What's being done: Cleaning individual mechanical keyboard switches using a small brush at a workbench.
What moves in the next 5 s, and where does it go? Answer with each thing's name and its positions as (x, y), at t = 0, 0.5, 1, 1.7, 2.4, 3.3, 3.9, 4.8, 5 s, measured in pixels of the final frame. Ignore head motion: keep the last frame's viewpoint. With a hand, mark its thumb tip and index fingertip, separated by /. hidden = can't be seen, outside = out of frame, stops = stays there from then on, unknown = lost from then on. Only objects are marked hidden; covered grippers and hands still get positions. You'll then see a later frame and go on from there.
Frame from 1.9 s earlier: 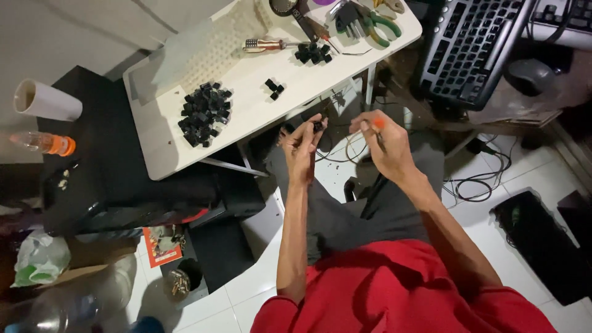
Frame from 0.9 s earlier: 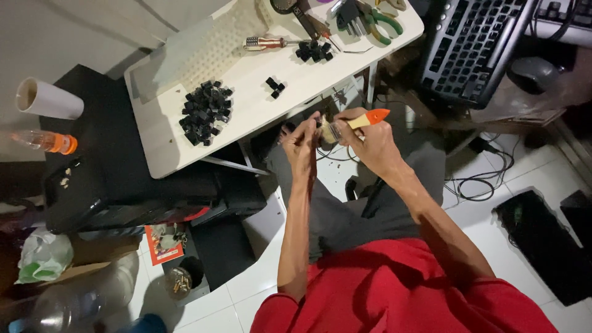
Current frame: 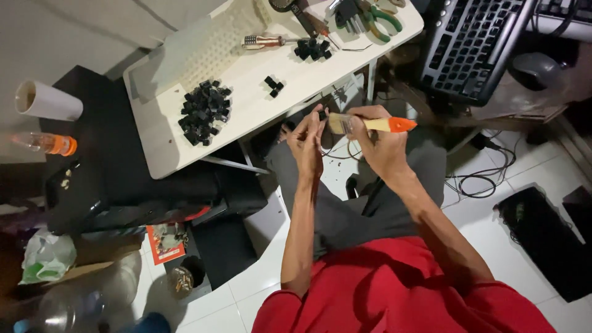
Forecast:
small paintbrush with orange-tipped handle: (372, 124) (360, 124) (359, 130) (350, 147) (352, 134) (345, 128) (378, 115) (364, 135) (364, 129)
black keycap: (322, 115) (323, 112) (323, 112) (321, 116) (315, 118) (327, 128) (328, 127) (328, 132) (328, 126)
left hand: (318, 113)/(320, 105) (316, 113)/(319, 102) (316, 118)/(317, 107) (318, 116)/(319, 108) (309, 117)/(310, 109) (322, 124)/(326, 120) (326, 128)/(330, 124) (330, 128)/(329, 125) (325, 127)/(326, 127)
right hand: (348, 119)/(348, 116) (339, 127)/(346, 130) (340, 127)/(339, 123) (334, 146)/(326, 137) (341, 137)/(337, 129) (330, 133)/(335, 126) (365, 112)/(362, 112) (340, 131)/(339, 126) (342, 134)/(342, 125)

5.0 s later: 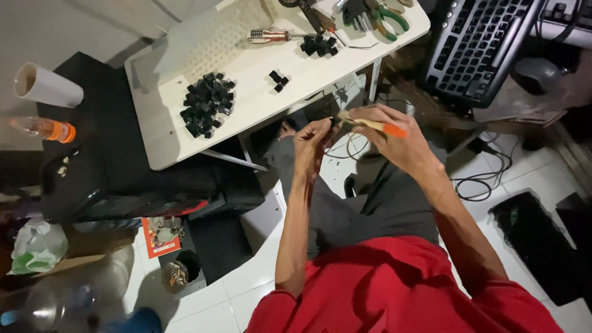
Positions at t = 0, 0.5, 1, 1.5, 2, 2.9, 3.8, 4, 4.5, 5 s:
small paintbrush with orange-tipped handle: (372, 124) (363, 122) (367, 127) (377, 122) (354, 126) (371, 130) (387, 128) (400, 126) (400, 122) (395, 119)
black keycap: (333, 121) (330, 124) (327, 122) (329, 123) (333, 128) (338, 129) (346, 124) (351, 122) (348, 118) (345, 116)
left hand: (330, 122)/(331, 122) (328, 123)/(330, 128) (323, 119)/(327, 120) (328, 120)/(335, 120) (331, 125)/(336, 130) (344, 131)/(343, 131) (347, 123)/(348, 125) (352, 123)/(352, 124) (347, 119)/(349, 119) (343, 119)/(345, 118)
right hand: (349, 128)/(350, 119) (349, 126)/(356, 126) (356, 127)/(354, 125) (362, 114)/(358, 121) (338, 130)/(341, 126) (354, 127)/(358, 128) (366, 127)/(370, 122) (373, 120)/(372, 117) (373, 118)/(376, 114) (364, 118)/(365, 109)

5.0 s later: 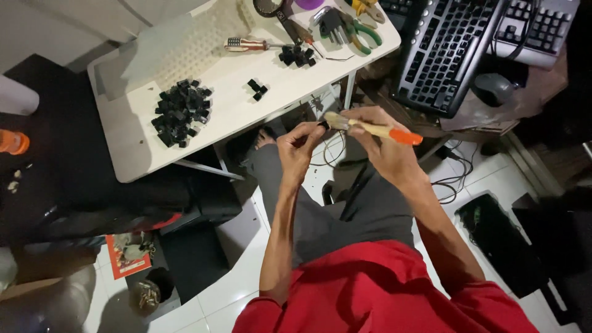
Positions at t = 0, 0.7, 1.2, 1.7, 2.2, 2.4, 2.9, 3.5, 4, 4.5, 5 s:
small paintbrush with orange-tipped handle: (373, 129) (367, 121) (364, 132) (365, 132) (365, 135) (369, 138) (366, 140) (375, 129) (367, 128) (354, 127) (361, 122)
black keycap: (324, 125) (291, 117) (246, 101) (248, 88) (250, 83) stops
black keycap: hidden hidden hidden hidden hidden hidden (288, 67) (308, 101) (323, 125) (321, 128) (318, 127)
left hand: (322, 128)/(324, 127) (294, 120)/(291, 119) (248, 106)/(245, 98) (249, 95)/(248, 89) (277, 70)/(275, 62) (289, 66)/(285, 56) (293, 66)/(289, 63) (312, 104)/(308, 89) (324, 129)/(309, 100) (324, 131)/(309, 99) (321, 130)/(304, 101)
right hand: (344, 128)/(345, 118) (353, 122)/(357, 123) (350, 133)/(359, 137) (346, 133)/(365, 147) (353, 137)/(359, 137) (359, 140)/(360, 136) (350, 141)/(369, 159) (356, 129)/(357, 124) (342, 128)/(342, 117) (340, 126)/(364, 134) (339, 128)/(341, 119)

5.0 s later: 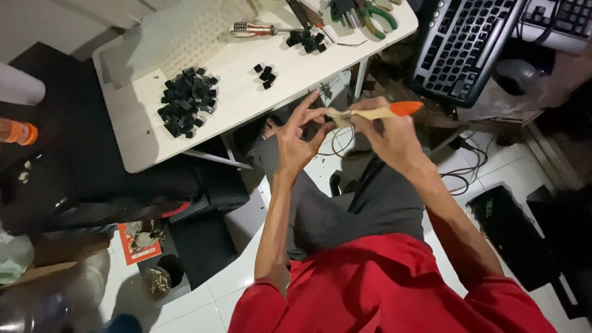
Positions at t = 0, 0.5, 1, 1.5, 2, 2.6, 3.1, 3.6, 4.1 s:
small paintbrush with orange-tipped handle: (375, 114) (374, 113) (384, 116) (364, 125) (360, 131) (363, 122) (357, 118) (345, 123) (382, 114)
black keycap: (328, 118) (325, 118) (328, 122) (328, 128) (325, 126) (325, 127) (323, 128) (328, 125) (327, 130)
left hand: (332, 122)/(315, 91) (330, 122)/(316, 96) (332, 124)/(328, 112) (332, 129)/(329, 120) (330, 129)/(324, 106) (325, 125)/(320, 103) (330, 127)/(322, 110) (327, 132)/(328, 118) (330, 136)/(327, 122)
right hand: (351, 120)/(353, 110) (359, 118)/(357, 113) (367, 114)/(364, 108) (345, 127)/(346, 120) (344, 132)/(357, 130) (349, 128)/(354, 121) (346, 125)/(342, 125) (332, 130)/(338, 124) (363, 108)/(362, 116)

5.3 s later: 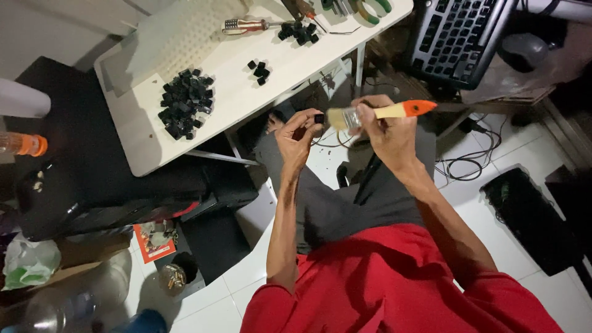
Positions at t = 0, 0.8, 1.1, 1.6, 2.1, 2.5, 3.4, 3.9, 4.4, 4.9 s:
small paintbrush with orange-tipped handle: (381, 113) (360, 121) (366, 128) (368, 123) (372, 121) (350, 128) (370, 114) (376, 125) (378, 128) (381, 135)
black keycap: (319, 118) (324, 122) (325, 126) (321, 123) (325, 124) (323, 121) (318, 118) (276, 88) (270, 79) (270, 78)
left hand: (324, 123)/(318, 113) (329, 128)/(325, 118) (330, 128)/(325, 120) (327, 131)/(322, 122) (330, 127)/(326, 116) (326, 128)/(323, 117) (324, 120)/(324, 111) (283, 90)/(279, 82) (278, 76)/(269, 69) (290, 42)/(279, 34)
right hand: (352, 113)/(349, 112) (346, 122)/(345, 115) (348, 127)/(358, 132) (349, 130)/(341, 118) (342, 124)/(344, 116) (336, 134)/(349, 130) (346, 116)/(346, 110) (357, 125)/(359, 119) (361, 129)/(361, 122) (367, 137)/(364, 131)

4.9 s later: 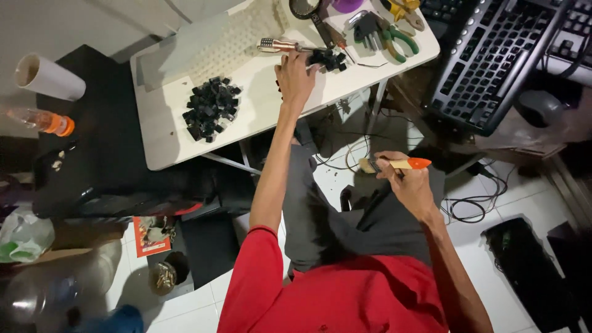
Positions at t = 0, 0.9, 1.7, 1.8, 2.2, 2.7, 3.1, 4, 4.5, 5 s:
small paintbrush with orange-tipped handle: (395, 165) (402, 160) (383, 166) (383, 168) (381, 164) (382, 160) (379, 157) (383, 147) stops
black keycap: (310, 61) (349, 150) (349, 155) (353, 153) (352, 158) (347, 153) (348, 156) (349, 141) (347, 143) (339, 137)
left hand: (317, 65)/(308, 56) (357, 158)/(350, 144) (357, 160)/(354, 146) (359, 160)/(356, 145) (358, 163)/(354, 150) (354, 157)/(350, 144) (355, 159)/(351, 149) (352, 147)/(350, 136) (348, 150)/(348, 138) (341, 142)/(341, 132)
right hand: (381, 165)/(379, 159) (375, 156)/(378, 145) (366, 169)/(366, 161) (368, 169)/(368, 162) (362, 169)/(371, 160) (361, 163)/(366, 154) (364, 159)/(371, 157) (366, 147)/(374, 146) (363, 149)/(374, 149) (356, 143)/(361, 138)

